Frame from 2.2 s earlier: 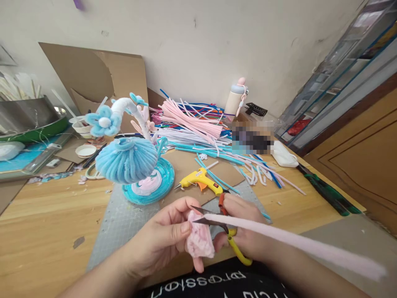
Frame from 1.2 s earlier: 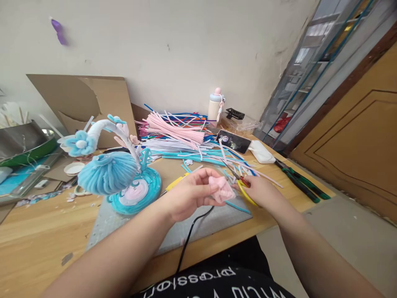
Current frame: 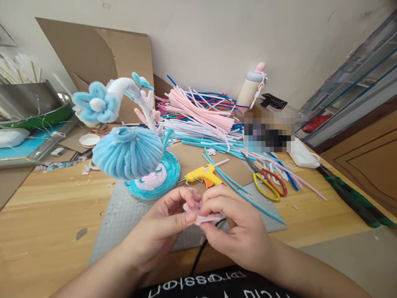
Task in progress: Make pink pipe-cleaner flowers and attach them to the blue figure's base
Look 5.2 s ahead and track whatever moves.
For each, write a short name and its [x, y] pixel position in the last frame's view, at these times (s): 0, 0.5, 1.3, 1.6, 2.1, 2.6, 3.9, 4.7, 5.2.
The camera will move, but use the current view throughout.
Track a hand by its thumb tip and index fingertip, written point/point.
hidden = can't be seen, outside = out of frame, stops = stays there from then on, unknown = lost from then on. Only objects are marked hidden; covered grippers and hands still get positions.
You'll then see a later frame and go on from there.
pink pipe-cleaner flower: [201, 215] [202, 202] [192, 199] [192, 195] [205, 183] [195, 194] [197, 197] [190, 192] [193, 193]
yellow hot glue gun: [203, 175] [203, 175] [203, 175] [203, 175] [203, 175] [203, 175] [203, 175] [205, 180] [216, 168]
left hand: [200, 213]/[194, 211] [184, 193]/[194, 179] [187, 184]/[186, 195] [190, 187]/[183, 195] [204, 206]/[201, 205] [188, 187]/[186, 199] [194, 190]/[194, 197] [187, 188]/[185, 194] [190, 188]/[190, 195]
right hand: [203, 220]/[199, 219] [206, 210]/[201, 212] [198, 191]/[195, 180] [195, 193]/[192, 178] [209, 179]/[205, 168] [208, 176]/[201, 173] [228, 152]/[235, 161] [213, 188]/[211, 176] [212, 174]/[215, 166]

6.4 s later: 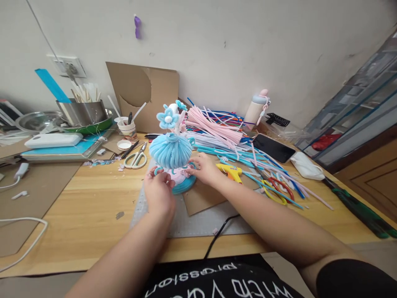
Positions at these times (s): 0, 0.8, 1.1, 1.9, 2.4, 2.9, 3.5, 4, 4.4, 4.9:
pink pipe-cleaner flower: [153, 173] hidden hidden hidden [160, 175] [162, 180] [165, 178] stops
blue pipe-cleaner figure with arch and base: [172, 152] [172, 153] [173, 154] [171, 154] [176, 151] [179, 152] stops
left hand: [168, 175]/[158, 170] [147, 170]/[143, 164] [148, 170]/[143, 165] [154, 164]/[149, 159] [152, 174]/[155, 173] [168, 187]/[165, 175] [170, 183]/[166, 175] [169, 183]/[167, 175] [171, 182]/[169, 175] [169, 178]/[169, 174]
right hand: [188, 170]/[187, 163] [186, 171]/[183, 167] [189, 170]/[185, 170] [201, 185]/[191, 168] [198, 176]/[187, 165] [192, 192]/[178, 175] [186, 196]/[175, 185] stops

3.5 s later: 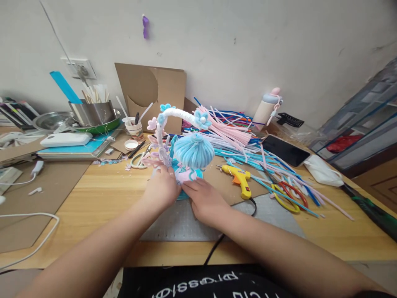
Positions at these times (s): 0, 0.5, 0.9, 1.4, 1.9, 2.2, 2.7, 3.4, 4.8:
pink pipe-cleaner flower: [171, 179] [173, 178] [173, 179] [174, 179] [176, 178] [177, 177] [180, 177] hidden hidden
right hand: [192, 198]/[180, 187] [192, 199]/[180, 187] [193, 199]/[180, 186] [193, 200]/[180, 187] [192, 201]/[181, 188] [192, 200]/[181, 188] [196, 199]/[183, 185] [282, 191]/[292, 199] unknown

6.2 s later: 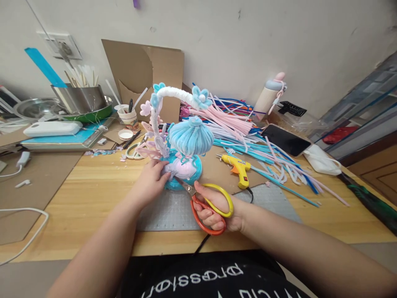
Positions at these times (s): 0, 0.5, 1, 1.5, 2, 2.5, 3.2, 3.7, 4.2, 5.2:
red and yellow scissors: [203, 202] [204, 197] [202, 197] [201, 193] [201, 192] [198, 193] [203, 195] [205, 195] [204, 191] [196, 189]
left hand: [170, 172]/[170, 163] [174, 179]/[172, 164] [173, 177]/[173, 165] [176, 183]/[171, 165] [178, 186]/[172, 165] [178, 186]/[171, 165] [178, 187]/[171, 163] [179, 187]/[171, 163] [178, 187]/[171, 163] [182, 184]/[167, 162]
right hand: [195, 183]/[201, 208] [194, 178]/[200, 202] [189, 182]/[199, 203] [187, 184]/[199, 201] [185, 184]/[197, 203] [199, 193]/[201, 188] [207, 195]/[210, 190] [209, 193]/[211, 188] [207, 190]/[210, 185] [198, 191]/[201, 185]

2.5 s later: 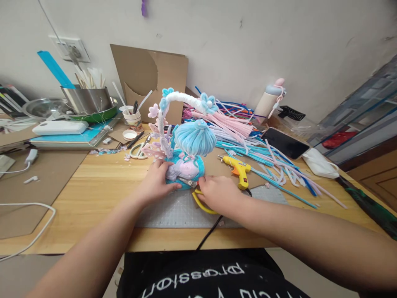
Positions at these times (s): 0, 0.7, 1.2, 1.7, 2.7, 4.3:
red and yellow scissors: [200, 192] [206, 193] [207, 193] [206, 190] [199, 188] [190, 182]
right hand: [201, 192]/[203, 187] [209, 194]/[212, 189] [210, 192]/[213, 187] [209, 189]/[211, 184] [200, 190]/[202, 184] [191, 183]/[196, 178]

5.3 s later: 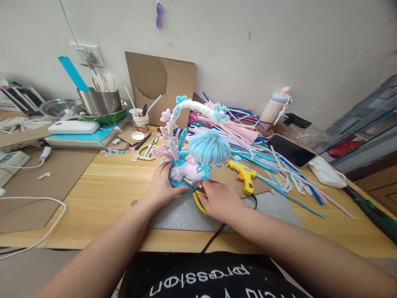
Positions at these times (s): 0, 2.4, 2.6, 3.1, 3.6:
red and yellow scissors: [200, 192] hidden [203, 191] [229, 204] [225, 186]
blue pipe-cleaner figure with arch and base: [200, 150] [188, 136] [202, 148] [193, 137] [190, 138]
left hand: [186, 187]/[174, 163] [191, 186]/[172, 162] [191, 186]/[172, 161] [181, 175]/[178, 165] [177, 171]/[174, 167]

